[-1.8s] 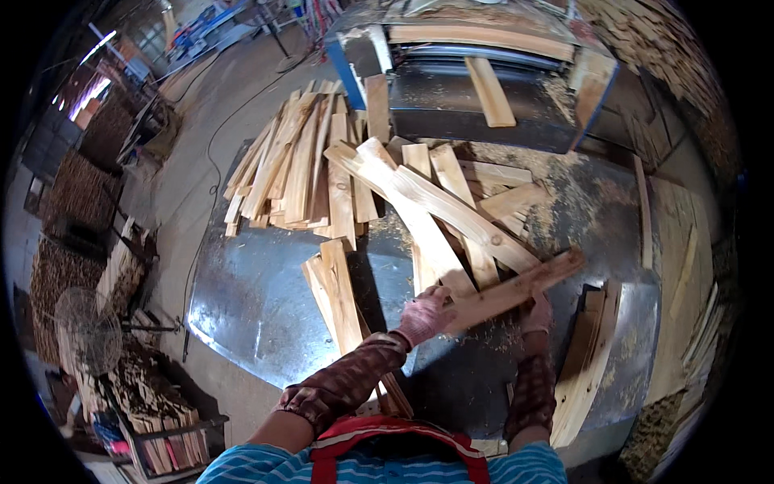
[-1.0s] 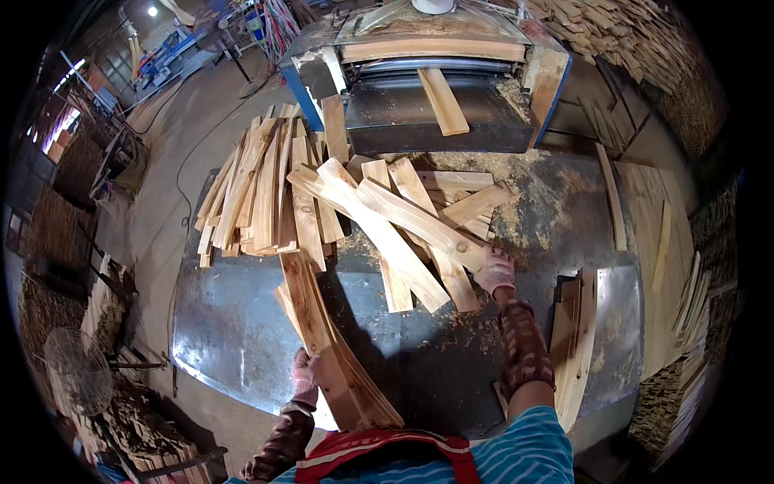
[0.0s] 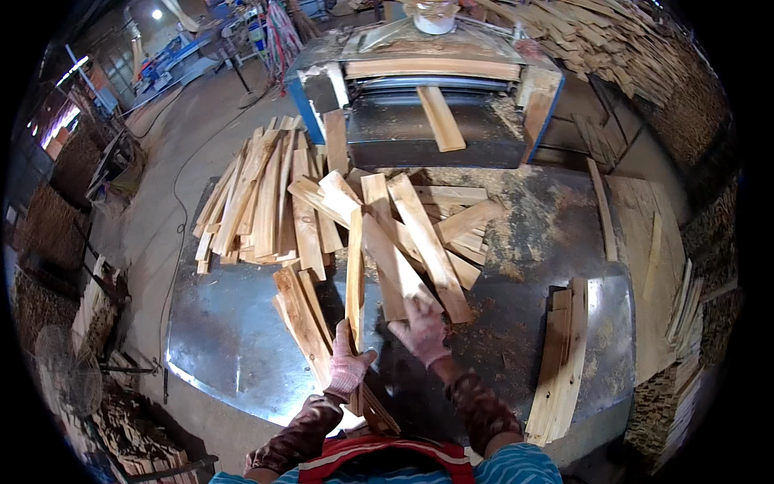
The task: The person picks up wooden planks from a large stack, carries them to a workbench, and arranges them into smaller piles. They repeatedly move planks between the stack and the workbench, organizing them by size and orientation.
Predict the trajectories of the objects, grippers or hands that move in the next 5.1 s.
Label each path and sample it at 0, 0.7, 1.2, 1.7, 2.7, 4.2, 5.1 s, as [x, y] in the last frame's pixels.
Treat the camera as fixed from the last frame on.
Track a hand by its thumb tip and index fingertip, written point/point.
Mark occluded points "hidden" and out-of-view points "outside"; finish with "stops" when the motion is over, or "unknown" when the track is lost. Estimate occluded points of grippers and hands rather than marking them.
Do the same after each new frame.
pale wooden plank: [354, 278] [240, 183] hidden hidden hidden hidden hidden
pale wooden plank: [385, 248] [400, 292] [358, 287] [310, 334] [313, 334] hidden hidden
pale wooden plank: [383, 236] [383, 236] [383, 236] [387, 247] [373, 328] [323, 344] [311, 333]
pale wooden plank: [429, 246] [429, 246] [429, 246] [429, 246] [432, 243] [405, 371] [250, 168]
left hand: [376, 353]/[349, 321] [245, 257]/[217, 230] [375, 337]/[371, 324] [321, 374]/[315, 366] [379, 351]/[379, 342] [349, 362]/[352, 356] [377, 260]/[380, 268]
right hand: [393, 326]/[407, 302] [439, 339]/[414, 344] [373, 362]/[381, 344] [387, 319]/[415, 289] [450, 309]/[472, 280] [418, 391]/[410, 370] [489, 326]/[511, 304]

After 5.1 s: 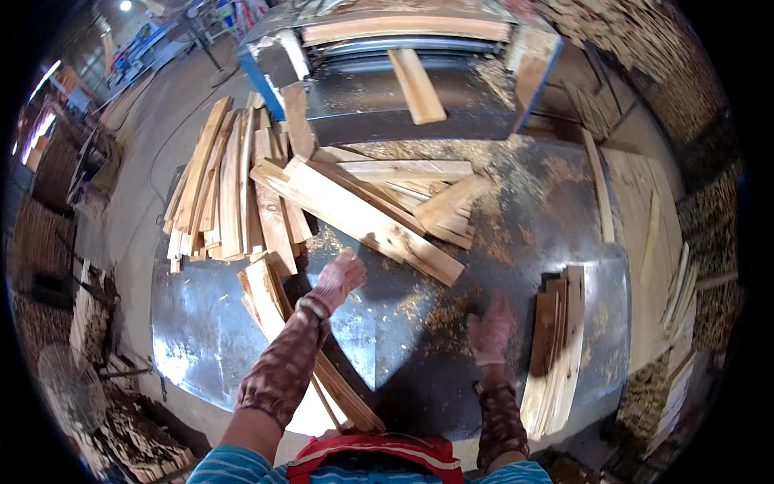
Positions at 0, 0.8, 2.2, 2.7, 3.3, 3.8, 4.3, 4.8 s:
long wooden plank: [360, 221] [429, 271] [440, 286] [409, 321] [264, 354] hidden hidden hidden
wide wooden plank: [327, 214] [328, 296] [304, 353] hidden hidden hidden hidden hidden
tan wooden plank: [363, 197] [363, 197] [379, 259] [281, 333] hidden hidden hidden hidden
bundle of wooden planks: [308, 357] [308, 357] [308, 357] [308, 357] [304, 348] [334, 340] [352, 365] [361, 361]
left hand: [348, 250]/[354, 255] [318, 292]/[327, 287] [336, 297]/[331, 269] [347, 360]/[348, 349] [305, 360]/[315, 344] [304, 346]/[326, 342] [356, 394]/[356, 389] [335, 367]/[335, 365]
right hand: [476, 317]/[500, 294] [436, 346]/[435, 339] [415, 345]/[450, 322] [386, 358]/[408, 335] [310, 401]/[321, 358] [358, 368]/[383, 329] [392, 401]/[411, 377] [424, 326]/[436, 310]

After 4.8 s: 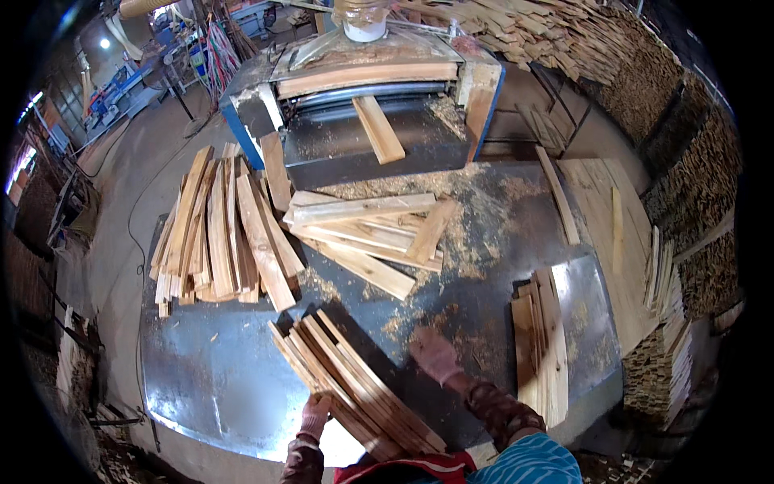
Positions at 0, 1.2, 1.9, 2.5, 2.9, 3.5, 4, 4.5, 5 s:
short wooden plank: [432, 230] [363, 304] [360, 325] [284, 375] hidden hidden hidden hidden hidden
narrow wooden plank: [363, 209] [363, 209] [400, 244] [376, 355] [376, 355] hidden hidden hidden hidden
tan wooden plank: hidden hidden [356, 239] [356, 239] [350, 239] [345, 306] [321, 332] [299, 370] [294, 397]
streaked wooden plank: hidden hidden hidden hidden [365, 250] [365, 250] [373, 285] [386, 351] [368, 365]
bundle of wooden planks: [353, 390] [353, 395] [353, 395] [353, 395] [357, 388] [360, 386] [360, 386] [360, 386] [336, 392]
left hand: [329, 398]/[328, 396] [373, 316]/[372, 319] [371, 325]/[346, 330] [294, 386]/[287, 381] [315, 407]/[310, 404] [365, 348]/[367, 342] [335, 378]/[352, 367] [321, 414]/[323, 399] [335, 423]/[321, 420]
right hand: [408, 346]/[417, 331] [388, 246]/[391, 221] [435, 295]/[451, 288] [387, 361]/[391, 342] [406, 281]/[415, 267] [398, 318]/[409, 301] [420, 352]/[436, 333] [422, 421]/[438, 402] [398, 438]/[421, 415]

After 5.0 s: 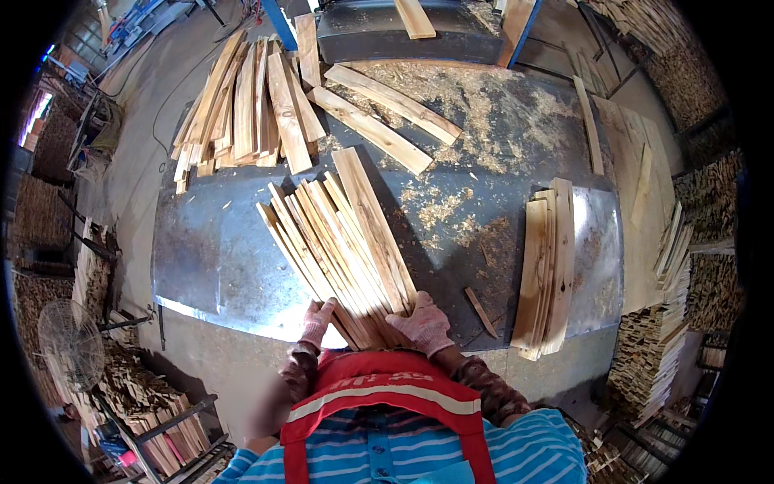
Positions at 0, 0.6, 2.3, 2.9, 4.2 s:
streaked wooden plank: [375, 230] [377, 205] [380, 239] hidden hidden
knotty wooden plank: [394, 102] [394, 102] [445, 155] [437, 168] [512, 251]
knotty pale plank: [371, 128] [371, 128] [298, 126] [302, 243] [303, 263]
bundle of wooden planks: [339, 264] [342, 256] [342, 256] [342, 256] [326, 249]
left hand: [333, 300]/[320, 298] [404, 268]/[400, 261] [254, 75]/[264, 78] [229, 201]/[242, 195] [272, 183]/[266, 180]
right hand: [392, 319]/[419, 300] [410, 298]/[429, 274] [486, 205]/[458, 207] [466, 252]/[455, 246] [428, 288]/[430, 282]

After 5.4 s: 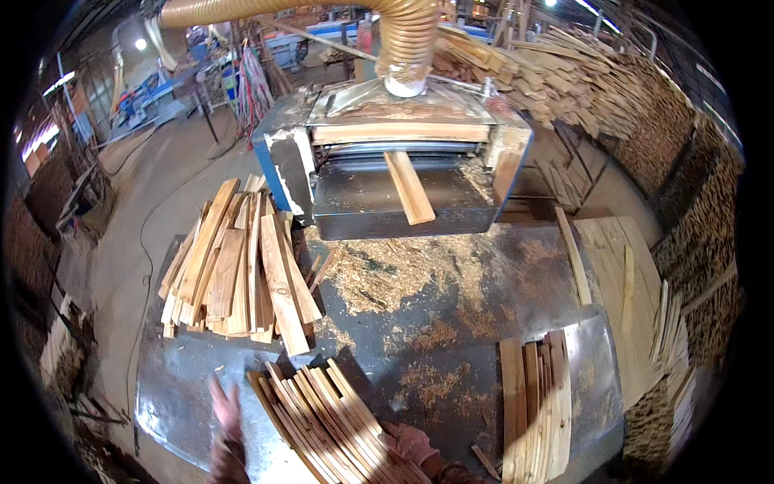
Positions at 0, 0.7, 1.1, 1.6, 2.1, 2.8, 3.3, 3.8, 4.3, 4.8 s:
bundle of wooden planks: [327, 423] [332, 439] [362, 453] [387, 446] [368, 450] outside outside hidden hidden hidden
left hand: [236, 384]/[215, 373] [301, 438]/[305, 432] [332, 456]/[337, 448] [366, 439]/[357, 433] [337, 449]/[335, 434] [383, 461]/[380, 458] outside outside/[623, 472] unknown
right hand: [381, 438]/[390, 425] [356, 452]/[369, 428] [383, 468]/[391, 447] [409, 445]/[419, 430] [387, 470]/[418, 447] outside outside unknown

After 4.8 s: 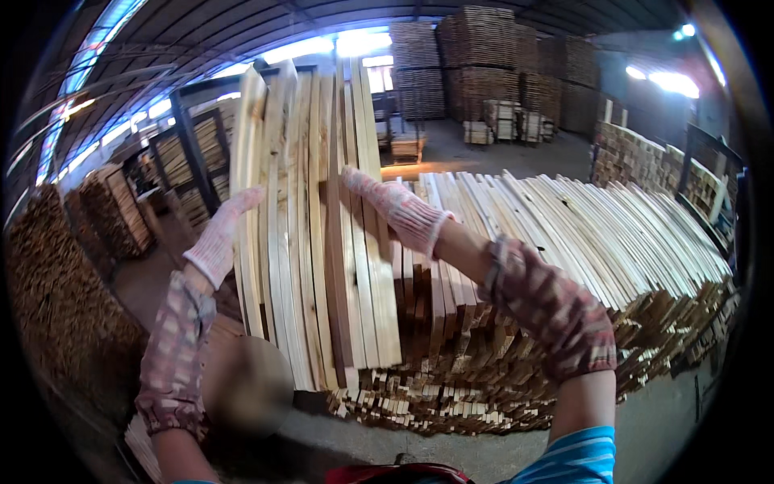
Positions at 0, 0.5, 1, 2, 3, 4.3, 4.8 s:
bundle of wooden planks: [314, 230] [373, 257] [361, 250] [366, 250] [366, 249] [343, 240] [352, 241]
left hand: [251, 198]/[267, 199] [322, 223]/[320, 219] [323, 222]/[328, 212] [348, 178]/[341, 172] [349, 158]/[351, 172] [278, 324]/[282, 284] [275, 318]/[271, 271]
right hand: [347, 181]/[348, 212] [373, 280]/[395, 235] [316, 317]/[343, 275] [320, 325]/[337, 283] [298, 318]/[299, 284] [311, 330]/[318, 311] [319, 333]/[341, 299]

